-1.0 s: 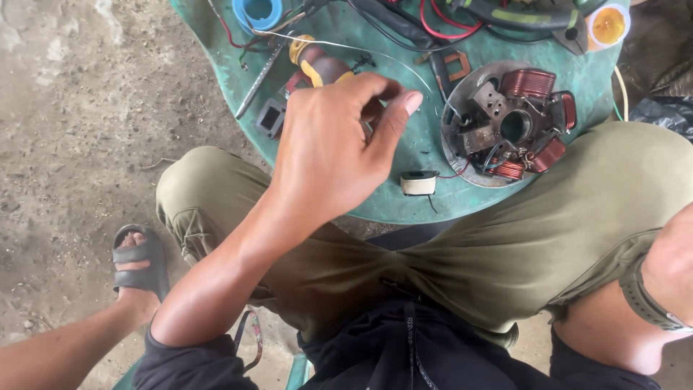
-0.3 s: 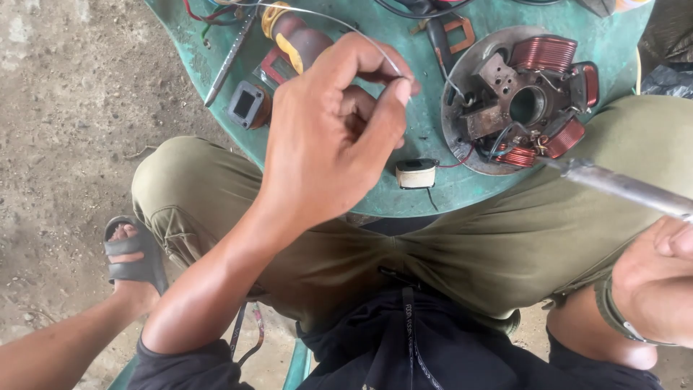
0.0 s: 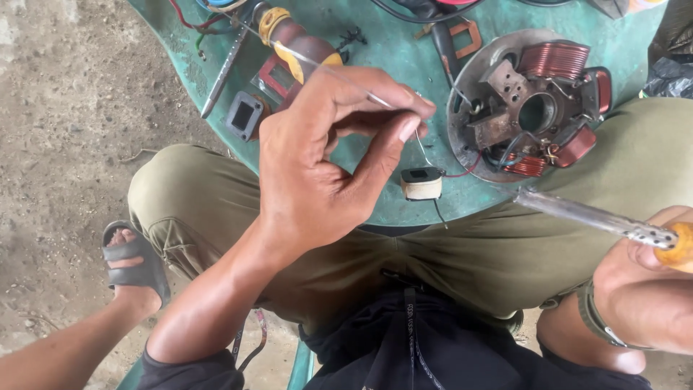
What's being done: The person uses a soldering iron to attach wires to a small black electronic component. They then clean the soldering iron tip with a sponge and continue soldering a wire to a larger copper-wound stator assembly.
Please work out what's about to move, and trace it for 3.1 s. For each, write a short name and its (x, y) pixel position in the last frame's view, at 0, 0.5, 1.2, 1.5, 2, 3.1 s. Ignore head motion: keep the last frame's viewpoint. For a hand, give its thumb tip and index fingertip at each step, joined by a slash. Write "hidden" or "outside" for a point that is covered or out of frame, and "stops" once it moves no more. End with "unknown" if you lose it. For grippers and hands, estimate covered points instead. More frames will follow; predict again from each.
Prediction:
soldering iron with orange handle: (633, 230) (623, 229) (607, 228) (608, 227) (610, 227) (616, 227)
silver solder wire: (330, 71) (319, 93) (332, 99) (331, 97) (335, 98) (340, 95)
left hand: (409, 118)/(402, 100) (427, 134)/(429, 126) (424, 137)/(427, 130) (422, 137)/(426, 129) (418, 136)/(427, 132) (417, 133)/(424, 130)

